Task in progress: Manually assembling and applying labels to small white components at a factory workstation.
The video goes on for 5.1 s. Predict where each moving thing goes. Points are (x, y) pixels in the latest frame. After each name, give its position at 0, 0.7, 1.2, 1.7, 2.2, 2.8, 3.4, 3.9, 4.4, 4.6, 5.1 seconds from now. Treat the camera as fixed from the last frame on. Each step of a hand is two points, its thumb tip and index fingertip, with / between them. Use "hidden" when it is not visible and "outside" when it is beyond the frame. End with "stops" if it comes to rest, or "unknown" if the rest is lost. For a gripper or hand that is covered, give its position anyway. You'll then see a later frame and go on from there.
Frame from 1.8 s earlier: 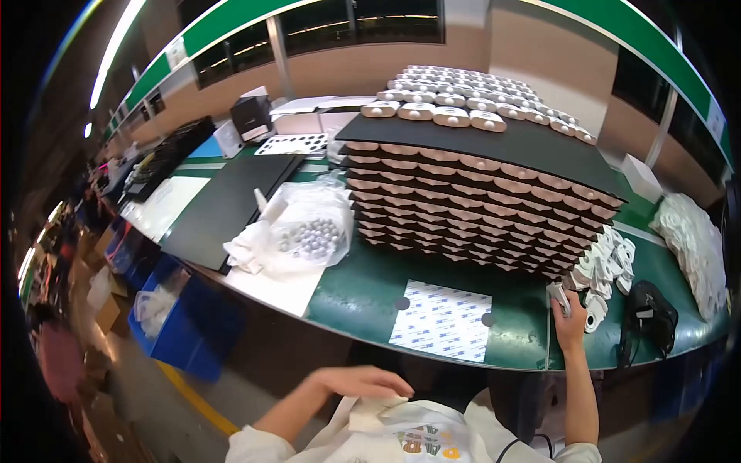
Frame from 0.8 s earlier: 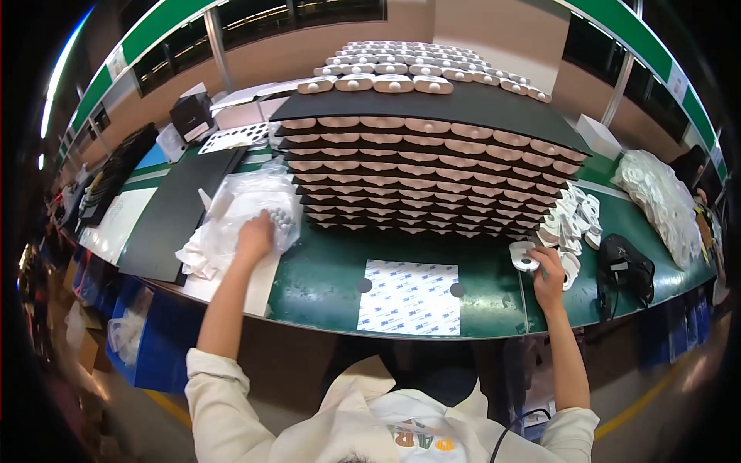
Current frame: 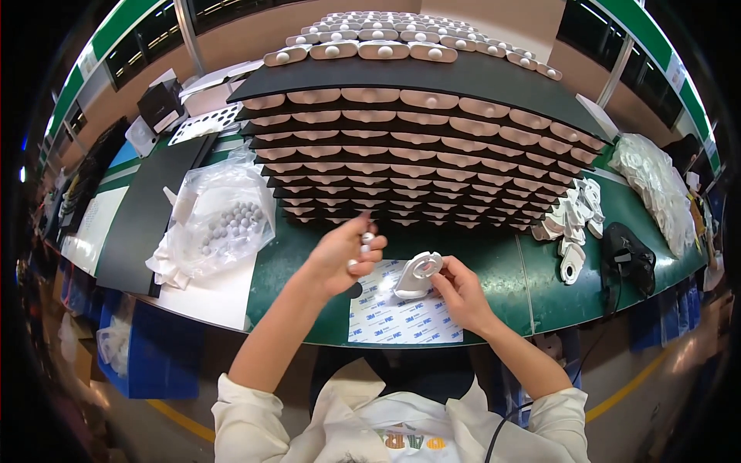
white plastic bracket: (418, 275) (418, 280) (457, 262) (455, 276) (469, 233) (458, 238) (477, 184) (474, 58) stops
white plastic bracket: (571, 264) (571, 264) (571, 264) (571, 264) (571, 264) (571, 264) (571, 264) (571, 264) (571, 264) (571, 263) (490, 269)
handful of small white balls: (364, 248) (375, 253) (402, 240) (411, 247) (410, 249) (396, 253) (391, 251) (372, 262) (398, 243) (399, 242) (410, 229)
left hand: (365, 211)/(368, 233) (388, 219)/(400, 211) (406, 232)/(413, 234) (417, 253)/(421, 237) (420, 255)/(423, 237) (428, 268)/(423, 250) (420, 268)/(420, 240) (385, 245)/(394, 225) (396, 222)/(408, 242) (396, 225)/(410, 238) (406, 233)/(411, 230)
right hand: (433, 279)/(428, 271) (436, 280)/(433, 273) (455, 265)/(452, 259) (462, 280)/(468, 277) (471, 239)/(466, 231) (460, 246)/(454, 234) (501, 192)/(506, 165) (487, 51)/(491, 60) (607, 240)/(603, 232) (585, 273)/(566, 255) (503, 274)/(504, 269)

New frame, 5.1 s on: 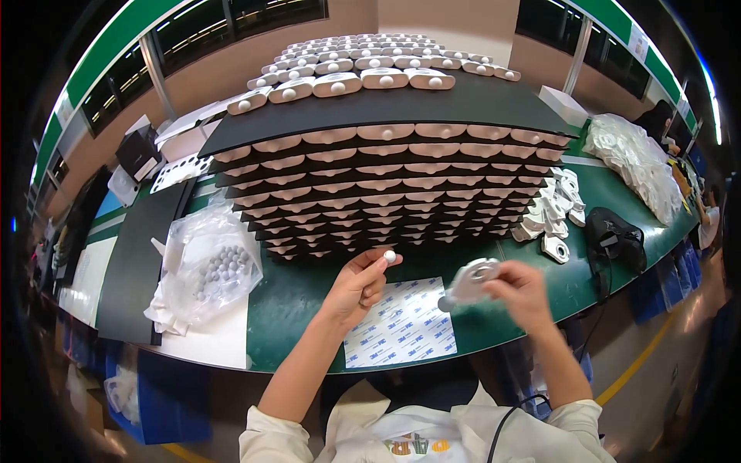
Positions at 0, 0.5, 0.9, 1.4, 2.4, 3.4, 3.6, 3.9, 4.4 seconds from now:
white plastic bracket: (472, 281) (400, 305) (402, 306) (450, 268) (432, 277) (362, 276) (336, 287) (307, 298) (328, 306)
handful of small white balls: (389, 256) (383, 253) (384, 253) (399, 274) hidden hidden hidden (272, 357) (198, 339)
white wiping cloth: (166, 314) (166, 314) (166, 314) (166, 314) (166, 314) (160, 317) (157, 329) (283, 308) (235, 344)
left hand: (386, 261)/(390, 256) (377, 259)/(378, 252) (379, 262)/(380, 245) (402, 280)/(401, 266) (425, 319)/(407, 266) (164, 331)/(167, 334) (170, 336)/(180, 338) (295, 335)/(279, 316) (212, 327)/(202, 329)
right hand: (487, 284)/(487, 279) (416, 305)/(411, 298) (420, 300)/(416, 294) (452, 269)/(445, 263) (438, 280)/(429, 271) (385, 271)/(377, 279) (354, 280)/(350, 287) (322, 290)/(323, 300) (350, 305)/(338, 298)

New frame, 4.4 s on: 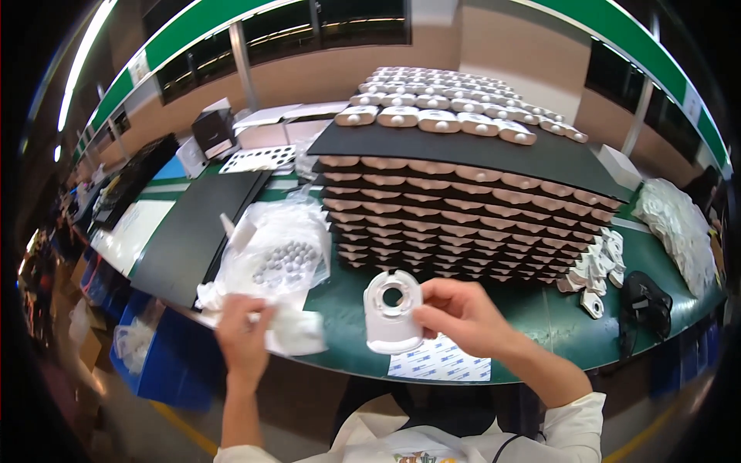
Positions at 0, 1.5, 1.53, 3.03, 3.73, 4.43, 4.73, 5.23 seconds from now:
white plastic bracket: (393, 311) (545, 143) stops
white wiping cloth: (289, 330) (239, 303) stops
small glue bottle: (240, 236) (238, 248) (238, 247) (493, 310) (477, 334) (493, 300) (478, 307) (414, 287)
white glue bottle cap: (227, 222) (222, 227) (222, 227) (429, 265) (445, 277) (439, 276) (451, 289) (386, 263)
left hand: (270, 310)/(261, 309) (248, 257)/(240, 261) (240, 257)/(230, 258) (439, 268)/(440, 261) (452, 284)/(452, 278) (437, 272)/(444, 280) (455, 293)/(460, 288) (391, 275)/(392, 262)
right hand: (416, 313)/(405, 305) (514, 310)/(511, 304) (515, 310)/(512, 304) (483, 315)/(491, 303) (458, 343)/(473, 330) (496, 301)/(495, 295) (479, 310)/(480, 307) (500, 294)/(470, 311)

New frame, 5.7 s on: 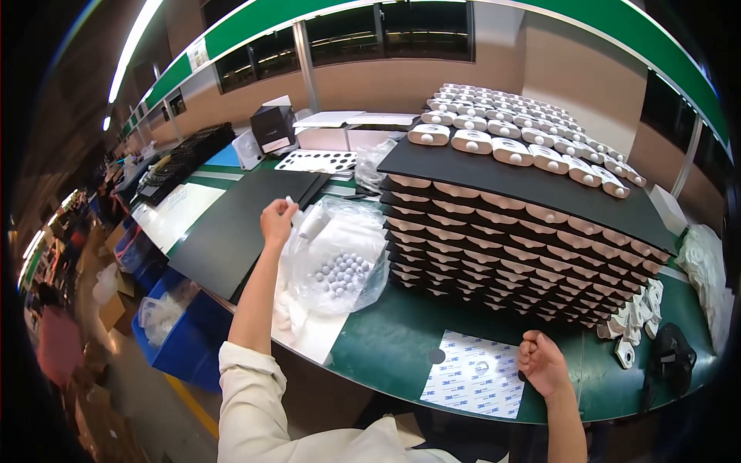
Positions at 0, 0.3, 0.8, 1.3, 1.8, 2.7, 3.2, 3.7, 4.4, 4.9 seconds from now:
white plastic bracket: (624, 353) (624, 353) (625, 350) (614, 367) (496, 359) (527, 353) (539, 344) (530, 354) (639, 196) (639, 199)
handful of small white balls: hidden hidden (326, 245) (507, 317) (491, 310) (499, 324) (508, 344) (493, 335) (475, 324) (481, 314)
left hand: (295, 205)/(288, 205) (297, 209)/(283, 204) (318, 240)/(330, 231) (504, 318)/(510, 310) (489, 309)/(490, 310) (496, 322)/(499, 319) (505, 347)/(512, 340) (496, 366)/(511, 329) (472, 307)/(484, 310) (479, 303)/(483, 313)
right hand: (541, 335)/(528, 338) (546, 337)/(533, 338) (625, 348)/(633, 340) (604, 371)/(615, 369) (505, 365)/(504, 359) (522, 358)/(522, 348) (537, 349)/(534, 340) (535, 358)/(538, 349) (642, 184)/(640, 192) (640, 314)/(646, 313)

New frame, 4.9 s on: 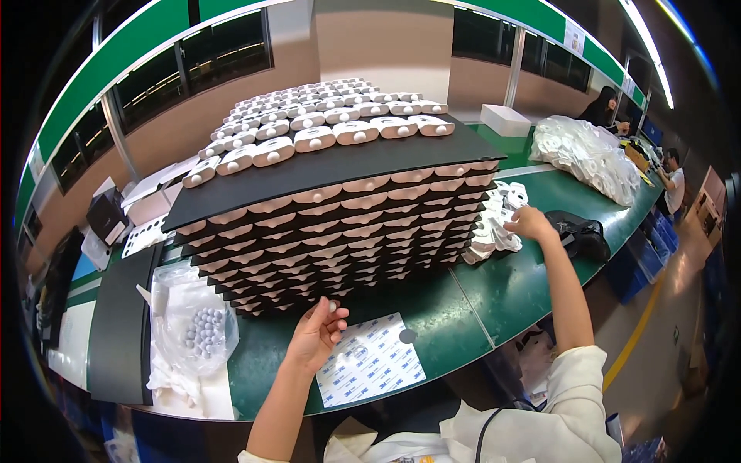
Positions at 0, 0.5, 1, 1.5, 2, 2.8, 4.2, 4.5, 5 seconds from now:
white plastic bracket: hidden (512, 235) (459, 311) (424, 318) (369, 344) (404, 307) (481, 92) (458, 123) (460, 125)
handful of small white balls: (332, 307) (343, 304) (346, 303) (342, 301) (339, 300) (360, 313) hidden hidden hidden
left hand: (323, 299)/(334, 305) (338, 307)/(340, 294) (342, 307)/(347, 300) (338, 308)/(339, 298) (332, 302)/(339, 297) (361, 323)/(358, 308) (252, 340)/(246, 315) (197, 330)/(187, 315) (220, 321)/(207, 311)
right hand: (509, 222)/(516, 218) (504, 224)/(524, 221) (470, 321)/(467, 312) (440, 317)/(435, 309) (383, 346)/(378, 338) (402, 313)/(395, 308) (493, 95)/(495, 90) (464, 111)/(465, 115) (497, 122)/(497, 124)

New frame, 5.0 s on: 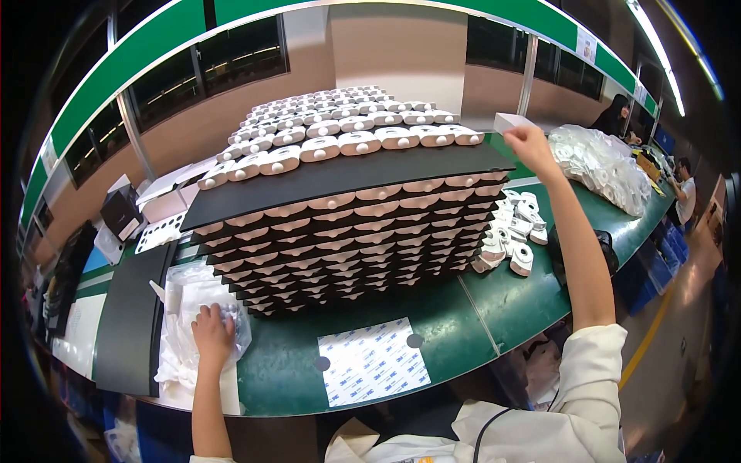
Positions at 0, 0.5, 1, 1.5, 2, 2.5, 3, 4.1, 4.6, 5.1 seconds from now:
white plastic bracket: (521, 259) (521, 259) (521, 259) (530, 266) (400, 333) (374, 346) (382, 339) (354, 310) (205, 206) (191, 210)
handful of small white balls: hidden hidden hidden (216, 341) (333, 328) (341, 331) (343, 332) (335, 328) (323, 335) (320, 341)
left hand: (229, 322)/(217, 312) (227, 322)/(218, 317) (210, 308)/(205, 315) (205, 324)/(214, 318) (336, 305)/(348, 311) (347, 311)/(352, 308) (350, 315)/(356, 307) (360, 336)/(346, 323) (323, 306)/(329, 303) (318, 301)/(325, 302)
right hand: (502, 133)/(501, 135) (469, 139)/(466, 133) (525, 145)/(523, 148) (530, 270)/(541, 258) (420, 332)/(414, 326) (389, 347)/(386, 341) (393, 342)/(388, 335) (365, 309)/(360, 300) (212, 184)/(218, 188) (256, 208)/(254, 190)

